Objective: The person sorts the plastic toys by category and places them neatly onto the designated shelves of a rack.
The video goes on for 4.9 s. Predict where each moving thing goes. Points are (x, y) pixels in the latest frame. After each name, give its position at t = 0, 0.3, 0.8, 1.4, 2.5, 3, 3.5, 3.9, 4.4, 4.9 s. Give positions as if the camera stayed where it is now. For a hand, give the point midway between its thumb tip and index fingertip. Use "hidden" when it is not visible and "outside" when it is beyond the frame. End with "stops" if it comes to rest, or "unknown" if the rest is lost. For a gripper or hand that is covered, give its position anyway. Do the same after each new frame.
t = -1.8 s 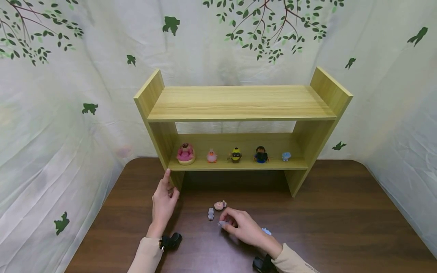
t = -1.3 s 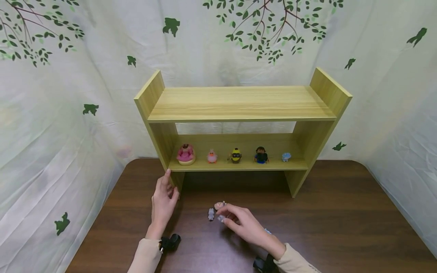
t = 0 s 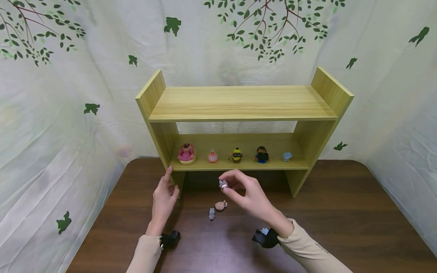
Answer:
small gray animal figurine with pink muzzle: (223, 184) (222, 178) (221, 166) (218, 151) (202, 119) (192, 109) (185, 104) (178, 98) (172, 97) (170, 99)
right hand: (216, 185) (214, 179) (212, 166) (209, 151) (193, 121) (183, 110) (177, 105) (170, 99) (165, 96) (163, 99)

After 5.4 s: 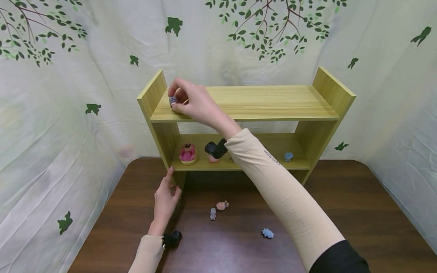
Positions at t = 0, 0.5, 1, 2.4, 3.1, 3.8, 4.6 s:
right hand: (165, 102) (166, 102) (165, 101) (182, 97) (195, 114) (209, 135) (217, 162)

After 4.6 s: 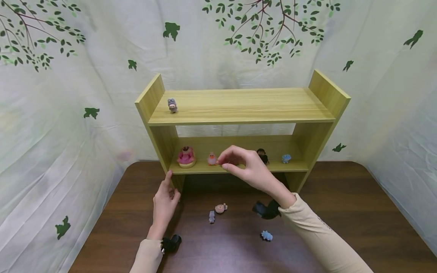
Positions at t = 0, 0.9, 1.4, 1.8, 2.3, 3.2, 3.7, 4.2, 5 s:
right hand: (214, 164) (217, 183) (217, 194) (217, 199) (216, 204) (216, 210) (213, 211) (214, 211) (214, 205)

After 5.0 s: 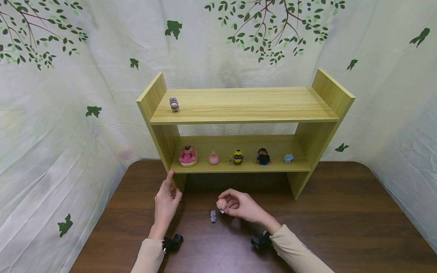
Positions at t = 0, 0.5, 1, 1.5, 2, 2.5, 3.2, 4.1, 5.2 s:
pink lion figurine: (222, 205) (223, 198) (225, 191) (226, 184) (226, 177) (225, 168) (225, 155) (221, 140) (218, 117)
right hand: (215, 205) (218, 197) (219, 191) (219, 184) (220, 177) (219, 169) (220, 156) (216, 141) (213, 117)

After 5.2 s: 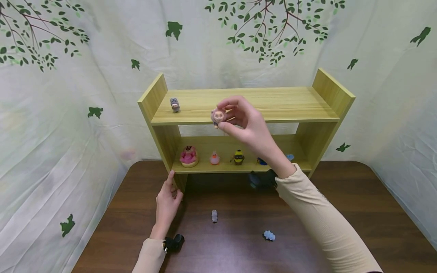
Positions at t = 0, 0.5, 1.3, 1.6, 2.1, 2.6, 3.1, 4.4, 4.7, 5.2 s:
pink lion figurine: (218, 117) (215, 109) (210, 102) (207, 100) (204, 98) (203, 98) (203, 101) stops
right hand: (213, 117) (210, 109) (205, 101) (201, 99) (198, 97) (197, 97) (197, 100) (204, 99) (210, 101) (223, 107)

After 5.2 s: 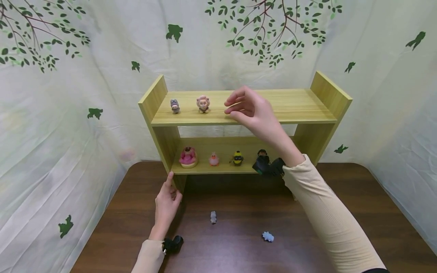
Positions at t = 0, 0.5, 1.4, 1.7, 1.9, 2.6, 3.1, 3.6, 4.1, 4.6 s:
right hand: (222, 109) (232, 114) (235, 136) (233, 143) (231, 148) (227, 168) (223, 181) (219, 191) (217, 199) (215, 204)

